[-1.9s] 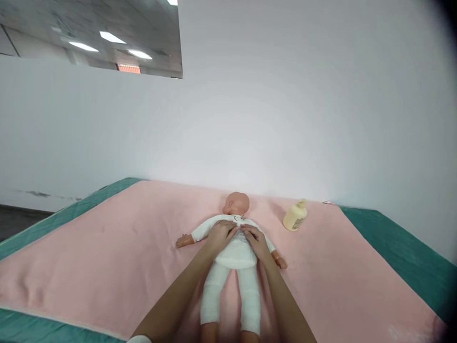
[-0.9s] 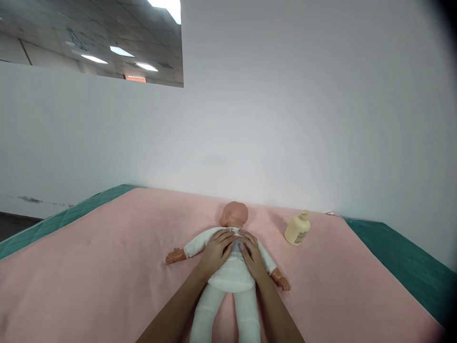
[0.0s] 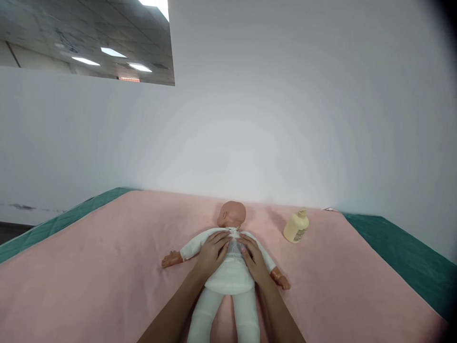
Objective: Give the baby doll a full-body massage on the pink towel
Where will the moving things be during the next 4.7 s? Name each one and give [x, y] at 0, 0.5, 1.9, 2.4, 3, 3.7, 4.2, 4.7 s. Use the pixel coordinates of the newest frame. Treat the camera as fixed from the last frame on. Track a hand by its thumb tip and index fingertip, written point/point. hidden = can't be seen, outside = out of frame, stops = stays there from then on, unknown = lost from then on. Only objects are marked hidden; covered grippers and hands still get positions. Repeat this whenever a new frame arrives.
left hand: [226, 244]/[233, 239] [218, 257]/[230, 251] [221, 285]/[231, 282] [221, 281]/[230, 281] [224, 275]/[232, 270] [224, 275]/[232, 270] [228, 268]/[236, 255] [227, 268]/[235, 256]
right hand: [241, 248]/[236, 241] [247, 260]/[238, 258] [245, 287]/[235, 283] [245, 286]/[237, 281] [245, 277]/[235, 269] [245, 277]/[236, 269] [237, 269]/[232, 255] [238, 269]/[231, 257]

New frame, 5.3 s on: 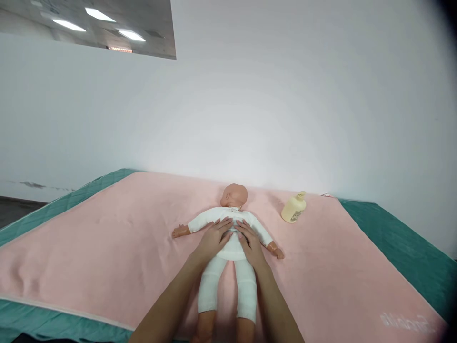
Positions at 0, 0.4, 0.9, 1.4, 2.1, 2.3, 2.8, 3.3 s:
left hand: [231, 233]/[235, 223] [230, 232]/[235, 223] [232, 224]/[236, 222] [230, 225]/[236, 221] [231, 222]/[234, 214] stops
right hand: [239, 234]/[233, 226] [239, 234]/[234, 226] [239, 225]/[233, 221] [239, 226]/[233, 221] [240, 223]/[235, 216] stops

